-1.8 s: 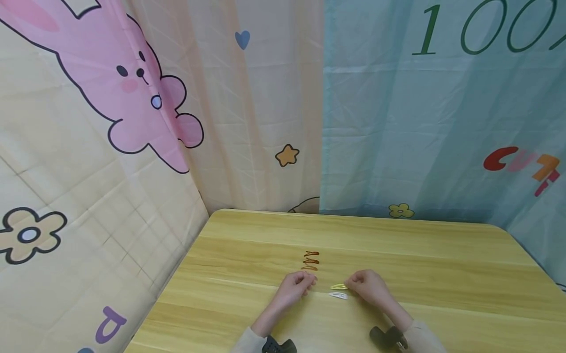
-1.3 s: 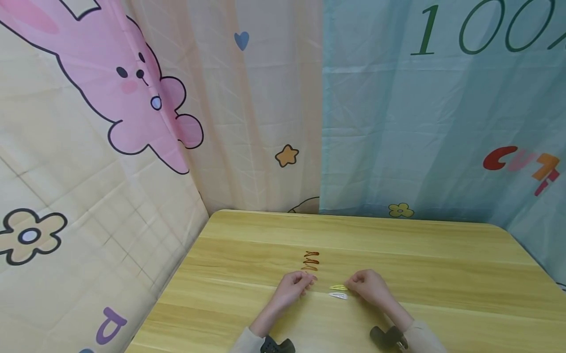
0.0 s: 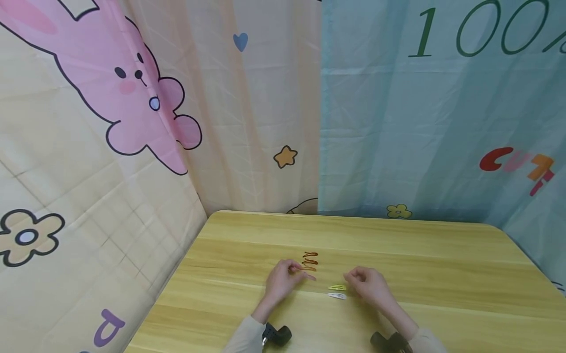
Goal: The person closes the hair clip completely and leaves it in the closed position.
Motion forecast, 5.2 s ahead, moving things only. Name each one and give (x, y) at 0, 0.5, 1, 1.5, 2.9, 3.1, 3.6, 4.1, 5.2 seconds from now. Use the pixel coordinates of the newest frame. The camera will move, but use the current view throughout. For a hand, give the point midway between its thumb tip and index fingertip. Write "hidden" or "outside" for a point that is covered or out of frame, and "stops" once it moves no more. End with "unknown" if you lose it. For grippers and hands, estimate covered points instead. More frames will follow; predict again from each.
pink snap hair clip: (310, 277) (310, 276) (310, 277) (310, 277) (311, 279) (311, 278) (311, 279) (314, 281) (327, 285)
left hand: (303, 274) (304, 275) (305, 277) (306, 279) (304, 281) (304, 282) (304, 282) (310, 284) (324, 288)
right hand: (345, 280) (343, 281) (344, 281) (344, 282) (343, 283) (342, 283) (341, 284) (336, 285) (330, 288)

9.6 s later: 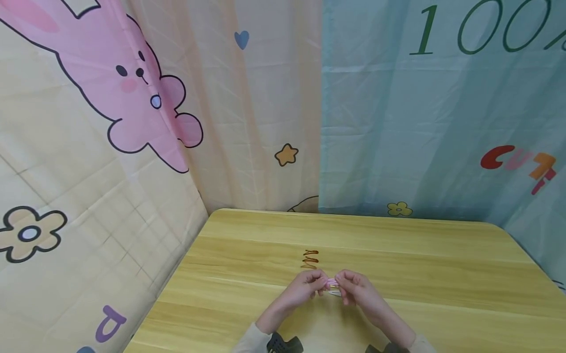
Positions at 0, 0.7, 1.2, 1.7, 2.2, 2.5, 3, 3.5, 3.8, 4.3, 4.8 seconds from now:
left hand: (328, 287) (327, 288) (325, 288) (323, 287) (322, 288) (319, 289) (317, 289) (318, 289) (318, 289) (314, 286) (303, 270)
right hand: (334, 285) (334, 288) (334, 289) (332, 288) (334, 285) (339, 279) (343, 276) (345, 279) stops

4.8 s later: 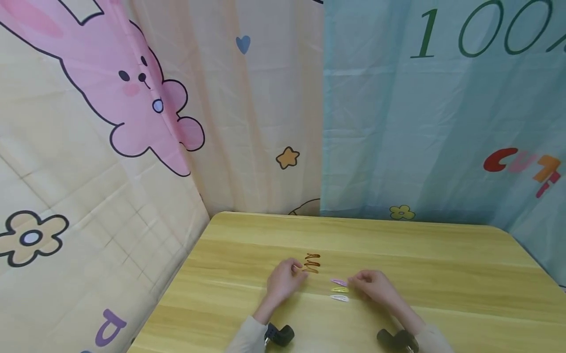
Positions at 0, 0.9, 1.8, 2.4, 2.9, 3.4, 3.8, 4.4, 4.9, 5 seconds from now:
orange snap hair clip: (311, 271) (311, 271) (311, 270) (312, 268) (312, 270) (317, 272) (324, 278) (330, 289) stops
left hand: (304, 273) (304, 271) (304, 274) (304, 275) (304, 276) (308, 280) (316, 286) (325, 296) stops
right hand: (349, 284) (346, 287) (344, 288) (343, 287) (342, 287) (341, 288) (337, 287) (332, 289) stops

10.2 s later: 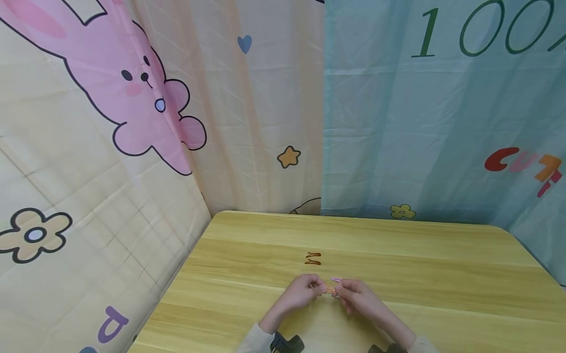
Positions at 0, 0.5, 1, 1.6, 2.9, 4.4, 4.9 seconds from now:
orange snap hair clip: (331, 290) (330, 289) (331, 289) (336, 275) stops
left hand: (324, 293) (324, 292) (324, 292) (318, 292) (316, 289) (306, 267) (307, 269)
right hand: (334, 296) (335, 292) (336, 290) (342, 276) (347, 275) (344, 279) (342, 280)

